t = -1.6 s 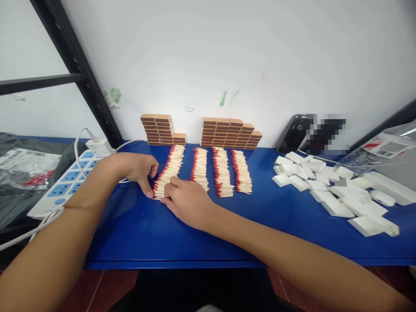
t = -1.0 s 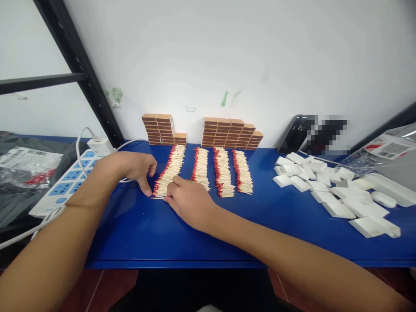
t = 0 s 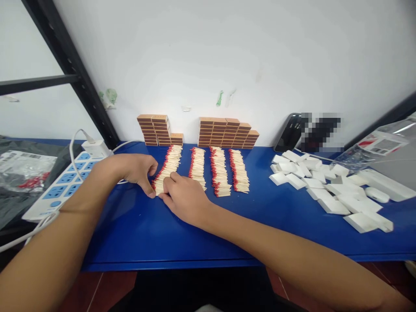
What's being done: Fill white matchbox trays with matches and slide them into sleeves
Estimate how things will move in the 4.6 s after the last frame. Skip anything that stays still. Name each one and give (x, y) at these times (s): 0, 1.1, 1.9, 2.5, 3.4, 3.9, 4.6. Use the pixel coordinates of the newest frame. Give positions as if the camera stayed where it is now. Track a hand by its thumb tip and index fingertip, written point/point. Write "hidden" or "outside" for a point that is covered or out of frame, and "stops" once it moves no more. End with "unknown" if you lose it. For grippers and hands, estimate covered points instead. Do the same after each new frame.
left hand: (151, 197)/(148, 177) (157, 187)/(155, 171) (158, 189)/(157, 173) (167, 191)/(157, 172) (171, 159)/(152, 158) (165, 153)/(150, 155) (164, 152)/(148, 154)
right hand: (162, 193)/(166, 191) (168, 186)/(169, 183) (168, 189)/(168, 186) (186, 139)/(185, 135) (183, 136)/(177, 133) (181, 148)/(178, 151) unknown

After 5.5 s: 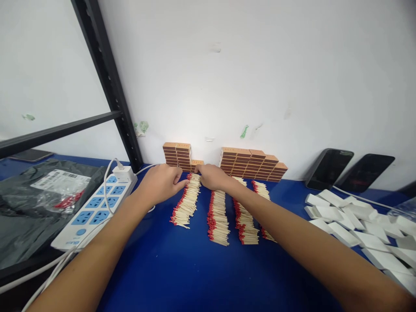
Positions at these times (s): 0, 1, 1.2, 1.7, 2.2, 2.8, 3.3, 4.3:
stack of three matchboxes: (196, 165) (195, 164) (195, 164) (195, 164) (195, 161) (178, 161) stops
left hand: (187, 182)/(173, 184) (185, 181)/(172, 183) (185, 181)/(172, 183) (184, 180)/(172, 183) (187, 176)/(184, 162) (176, 165)/(173, 157) stops
right hand: (204, 177)/(197, 174) (201, 165)/(196, 161) (201, 165)/(196, 162) (202, 165)/(197, 163) (205, 166)/(196, 156) (201, 167)/(197, 164) (192, 179)/(193, 173) (187, 185)/(188, 178)

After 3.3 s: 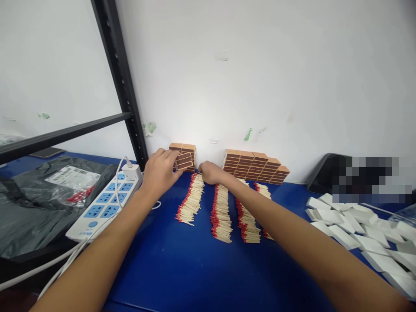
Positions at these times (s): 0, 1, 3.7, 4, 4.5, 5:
stack of three matchboxes: (184, 161) (185, 161) (244, 272) (241, 270) stops
stack of four matchboxes: (189, 149) (189, 149) (289, 284) (285, 285) stops
left hand: (182, 166)/(180, 156) (183, 167)/(181, 157) (237, 294)/(236, 273) outside/(244, 262) (194, 168)/(193, 162) (191, 165)/(195, 160)
right hand: (196, 179)/(197, 173) (191, 184)/(192, 178) (300, 307)/(294, 280) outside/(272, 256) (274, 209)/(274, 214) (276, 206)/(277, 214)

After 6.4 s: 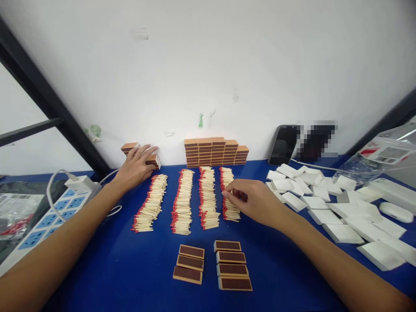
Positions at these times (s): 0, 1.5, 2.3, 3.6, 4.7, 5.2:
stack of four matchboxes: (153, 161) (155, 162) (155, 160) (151, 270) stops
orange matchbox sleeve: (228, 246) (228, 246) (228, 246) (228, 246) (225, 237) (201, 206)
left hand: (153, 169)/(154, 170) (154, 167)/(160, 157) (153, 164)/(160, 153) (183, 230)/(188, 206) (194, 206)/(190, 213) (204, 209)/(203, 205)
right hand: (226, 192)/(230, 200) (229, 190)/(232, 197) (229, 189)/(232, 196) (236, 240)/(228, 224) (235, 243)/(222, 241) (217, 209)/(202, 205)

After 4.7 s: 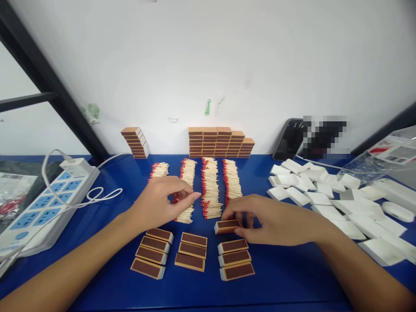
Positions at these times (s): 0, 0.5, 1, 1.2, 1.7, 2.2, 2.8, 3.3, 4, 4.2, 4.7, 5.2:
orange matchbox sleeve: (228, 226) (206, 194) (207, 192) (207, 194) (208, 191) (213, 192) (249, 173) stops
white tray of matches: hidden hidden hidden (195, 197) (195, 194) (196, 196) (201, 192) (209, 198) (251, 192) stops
left hand: (198, 194)/(193, 200) (209, 197)/(207, 194) (208, 201)/(205, 185) (208, 204)/(205, 186) (205, 200)/(204, 185) (208, 207)/(205, 185) (206, 203)/(203, 184) (215, 213)/(207, 186) (203, 247)/(196, 226) (203, 239)/(197, 227) (196, 244)/(194, 229) (179, 224)/(179, 219)
right hand: (238, 232)/(225, 230) (222, 198)/(207, 193) (216, 194)/(219, 191) (214, 198)/(216, 191) (218, 192)/(220, 191) (217, 190)/(217, 198) (254, 170)/(258, 168) (217, 211)/(209, 186) (258, 198)/(256, 185) (251, 219)/(242, 203) (221, 218)/(222, 219) (198, 246)/(204, 230)

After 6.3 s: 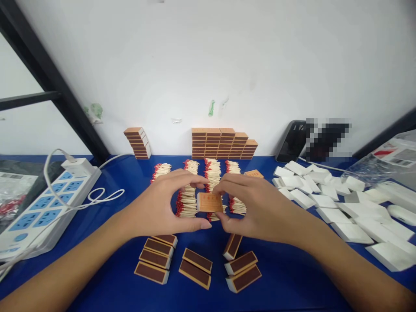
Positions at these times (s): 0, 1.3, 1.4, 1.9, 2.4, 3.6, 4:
orange matchbox sleeve: (211, 203) (217, 197) (217, 195) (220, 188) (265, 163) (258, 173) (258, 173)
white tray of matches: hidden (203, 198) (204, 194) (202, 191) (211, 219) (208, 232) (208, 232)
orange and brown matchbox: (233, 246) (233, 246) (233, 246) (233, 246) (233, 246) (232, 235) (218, 200)
left hand: (208, 222)/(209, 186) (199, 198)/(212, 188) (203, 200)/(212, 184) (208, 203)/(204, 184) (211, 231)/(215, 212) (211, 212)/(215, 206) (215, 213)/(217, 191)
right hand: (222, 213)/(215, 202) (222, 184)/(215, 198) (221, 188)/(214, 195) (222, 198)/(217, 181) (265, 167)/(264, 159) (241, 239)/(232, 232) (223, 198)/(224, 189)

